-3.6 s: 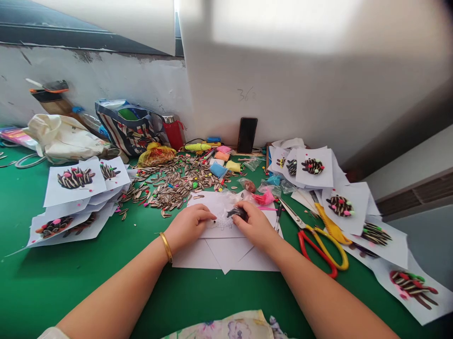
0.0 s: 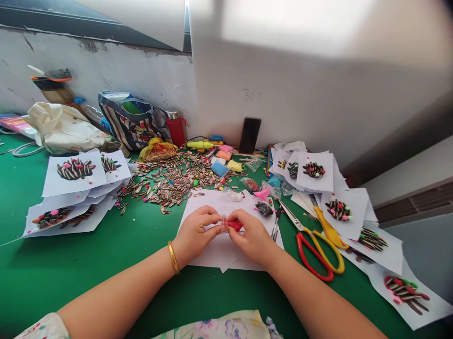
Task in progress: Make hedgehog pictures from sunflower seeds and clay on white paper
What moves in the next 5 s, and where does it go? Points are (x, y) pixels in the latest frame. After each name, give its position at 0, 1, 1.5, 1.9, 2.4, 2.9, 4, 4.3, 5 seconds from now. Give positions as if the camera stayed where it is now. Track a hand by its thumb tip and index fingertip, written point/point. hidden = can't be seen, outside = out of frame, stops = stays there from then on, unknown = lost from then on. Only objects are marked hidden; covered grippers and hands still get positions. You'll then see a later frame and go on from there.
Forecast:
red clay in clear bag: (233, 225) (235, 222) (237, 220) (247, 211) (252, 205) stops
tiny bit of red clay: hidden hidden (216, 214) (211, 205) (212, 207) (213, 208) (212, 209) (211, 210) (209, 216)
left hand: (225, 226)/(227, 222) (220, 221)/(222, 220) (215, 213)/(220, 209) (209, 204)/(214, 200) (211, 207)/(211, 206) (212, 208)/(213, 210) (212, 209)/(211, 215) (211, 211)/(213, 214) (208, 216)/(209, 218)
right hand: (230, 227)/(229, 225) (229, 224)/(231, 222) (231, 221)/(233, 220) (240, 211)/(242, 209) (248, 205)/(248, 203) (249, 207)/(248, 208) (235, 223)/(230, 223) stops

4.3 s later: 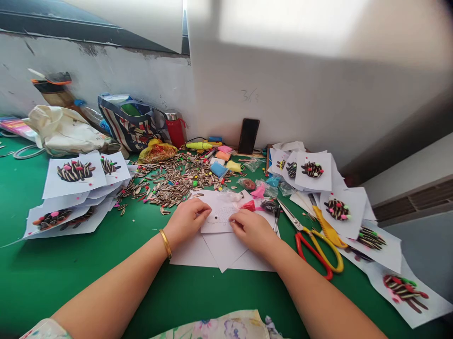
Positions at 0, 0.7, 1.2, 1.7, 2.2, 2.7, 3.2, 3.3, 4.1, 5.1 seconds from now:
tiny bit of red clay: (210, 210) (209, 216) (209, 219) (209, 220) (209, 221) (207, 220) (207, 220) (207, 220) hidden hidden
left hand: (210, 212)/(212, 214) (207, 216)/(209, 218) (206, 218)/(211, 220) (203, 219)/(213, 221) (208, 220)/(209, 222) (205, 222)/(211, 222) (209, 230)/(218, 208) (209, 231)/(219, 206) (212, 233)/(221, 216) (233, 240)/(236, 221)
right hand: (234, 224)/(229, 222) (234, 224)/(229, 222) (234, 223)/(229, 223) (234, 223)/(229, 223) (233, 223)/(229, 223) (233, 223)/(229, 223) (234, 223)/(229, 222) (235, 222)/(230, 221) (240, 217)/(234, 214) (250, 181)/(255, 179)

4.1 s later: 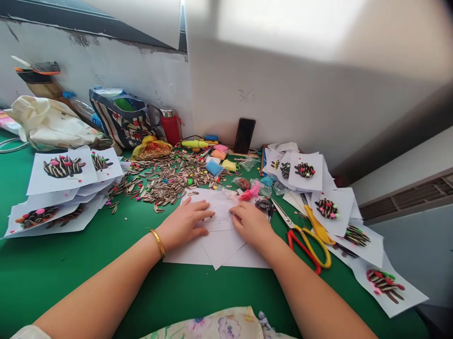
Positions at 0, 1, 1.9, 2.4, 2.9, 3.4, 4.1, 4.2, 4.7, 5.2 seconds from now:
clear bag of brown clay: (243, 184) (245, 178) (226, 199) (227, 209) (229, 207) (228, 210) (226, 212) (226, 212) (226, 210) (224, 216)
left hand: (206, 231)/(215, 215) (227, 238)/(230, 219) (219, 200)/(215, 202) (218, 207)/(213, 205) (213, 210)/(222, 206) (221, 217)/(224, 206) (222, 218)/(224, 211) (221, 217)/(223, 210) (221, 216)/(226, 209) (223, 220)/(224, 218)
right hand: (234, 215)/(228, 213) (245, 180)/(249, 178) (230, 207)/(224, 198) (229, 215)/(226, 200) (234, 208)/(231, 205) (232, 210)/(232, 207) (233, 214)/(227, 213) (232, 215)/(226, 212) (230, 212)/(233, 209) (226, 218)/(225, 216)

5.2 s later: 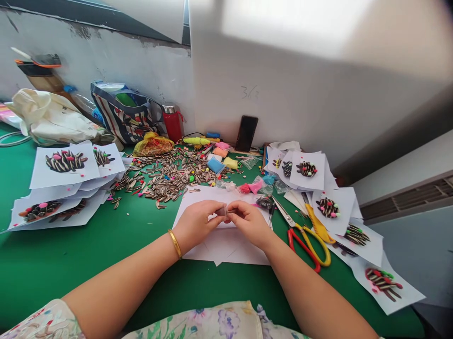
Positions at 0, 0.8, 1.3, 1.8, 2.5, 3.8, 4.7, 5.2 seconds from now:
clear bag of brown clay: (226, 213) (226, 213) (227, 211) (226, 212) (229, 208) (232, 209) (237, 210) (236, 207)
left hand: (225, 217)/(226, 214) (224, 216)/(225, 216) (224, 213)/(229, 206) (226, 216)/(229, 211) (221, 211)/(223, 206) (225, 212)/(226, 206) (222, 211)/(222, 209) (221, 209)/(222, 209)
right hand: (228, 215)/(227, 213) (227, 213)/(231, 211) (229, 213)/(231, 208) (227, 212)/(228, 208) (229, 216)/(226, 204) (226, 219)/(227, 203) (230, 211)/(233, 209) (227, 219)/(227, 201)

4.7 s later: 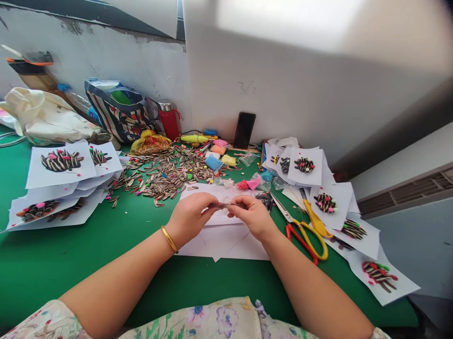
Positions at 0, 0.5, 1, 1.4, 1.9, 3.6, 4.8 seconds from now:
clear bag of brown clay: (234, 206) (233, 204) (233, 195) (231, 198) (234, 199) (247, 196) (247, 196)
lump of brown clay: (217, 206) (214, 204) (214, 195) (211, 199) (212, 200) hidden hidden
left hand: (219, 207)/(220, 206) (218, 206)/(219, 206) (216, 197)/(218, 193) (219, 203)/(218, 196) (218, 203)/(218, 198) (199, 190)/(223, 189) (211, 195)/(218, 196)
right hand: (227, 208)/(230, 206) (224, 216)/(224, 198) (232, 202)/(235, 197) (228, 207)/(229, 198) (229, 205)/(233, 202) (188, 246)/(195, 197) (219, 215)/(220, 192)

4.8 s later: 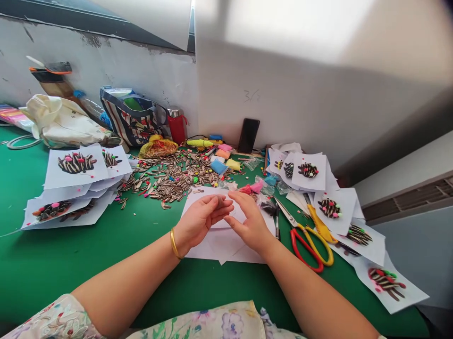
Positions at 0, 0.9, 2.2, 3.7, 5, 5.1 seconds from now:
left hand: (220, 198)/(226, 199) (230, 211)/(234, 208) (228, 212)/(231, 211) (231, 214)/(236, 211) (227, 205)/(230, 206) (228, 207)/(231, 203)
right hand: (226, 217)/(227, 194) (226, 217)/(221, 209) (227, 219)/(225, 224) (229, 218)/(232, 225) (228, 216)/(225, 219) (229, 216)/(227, 221)

